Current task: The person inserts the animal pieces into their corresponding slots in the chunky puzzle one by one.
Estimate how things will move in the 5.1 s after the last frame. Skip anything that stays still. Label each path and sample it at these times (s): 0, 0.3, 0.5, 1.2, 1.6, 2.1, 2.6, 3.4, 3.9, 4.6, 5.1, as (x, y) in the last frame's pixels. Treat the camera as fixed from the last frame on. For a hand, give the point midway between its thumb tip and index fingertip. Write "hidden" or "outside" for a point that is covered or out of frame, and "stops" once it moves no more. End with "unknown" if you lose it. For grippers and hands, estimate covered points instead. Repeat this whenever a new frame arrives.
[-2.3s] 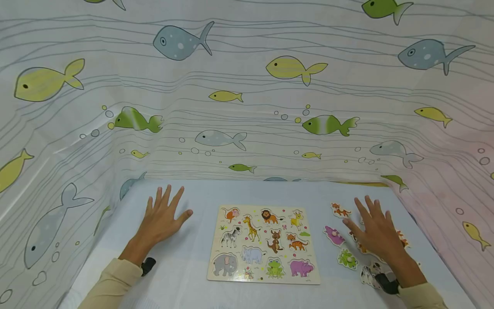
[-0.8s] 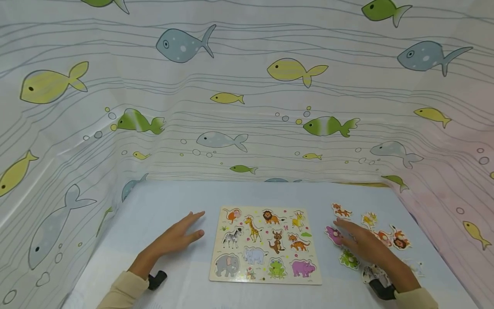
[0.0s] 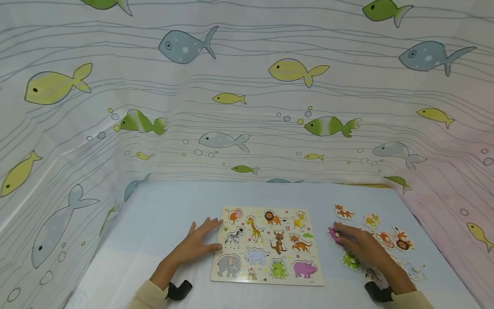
purple hippo puzzle piece: (337, 236) (337, 236) (337, 236) (337, 236) (337, 236) (338, 235) (338, 233) (334, 237) (333, 239) (327, 243) (319, 250)
right hand: (332, 234) (332, 234) (332, 234) (331, 234) (331, 235) (332, 235) (333, 232) (331, 236) (330, 236) (324, 242) (315, 250)

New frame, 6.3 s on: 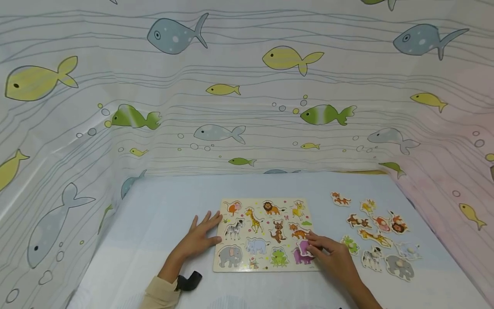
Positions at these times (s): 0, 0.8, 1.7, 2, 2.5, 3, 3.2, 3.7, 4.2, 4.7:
right hand: (303, 248) (298, 252) (296, 255) (296, 256) (295, 256) (296, 256) (296, 256) (299, 251) (319, 243) (365, 248)

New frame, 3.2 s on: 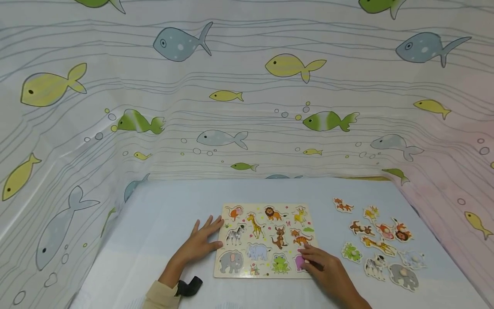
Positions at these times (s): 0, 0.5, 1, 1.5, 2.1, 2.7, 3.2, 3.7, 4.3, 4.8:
gray elephant puzzle piece: (404, 276) (404, 276) (404, 276) (404, 276) (404, 276) (404, 276) (397, 274) (397, 273) (398, 272) (378, 261)
right hand: (297, 262) (300, 257) (321, 249) (368, 255) (403, 265) (401, 267) (400, 270) (400, 269) (401, 265) (379, 255)

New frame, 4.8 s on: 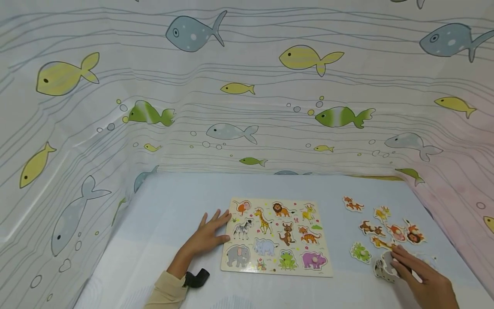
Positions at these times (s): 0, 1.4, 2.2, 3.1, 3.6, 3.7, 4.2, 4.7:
gray elephant puzzle piece: (391, 264) (347, 248) (328, 245) (300, 241) (284, 242) (282, 242) (267, 243) (252, 247)
right hand: (390, 257) (342, 245) (322, 243) (295, 239) (279, 239) (276, 240) (261, 241) (246, 244)

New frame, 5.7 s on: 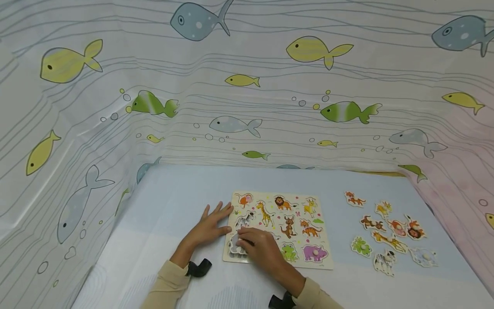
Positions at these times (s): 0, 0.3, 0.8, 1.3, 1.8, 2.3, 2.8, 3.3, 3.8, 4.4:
right hand: (231, 241) (229, 244) (229, 246) (228, 246) (228, 246) (229, 246) (235, 236) (280, 217) (327, 199) (352, 189)

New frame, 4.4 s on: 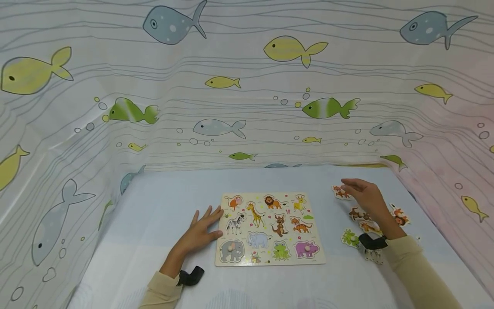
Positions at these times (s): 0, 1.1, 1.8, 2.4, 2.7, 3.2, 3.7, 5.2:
orange tiger puzzle piece: (342, 192) (342, 192) (342, 193) (341, 193) (341, 191) (341, 189) (338, 191) (319, 205)
right hand: (339, 183) (340, 190) (339, 192) (338, 191) (339, 189) (341, 187) (336, 190) (317, 204)

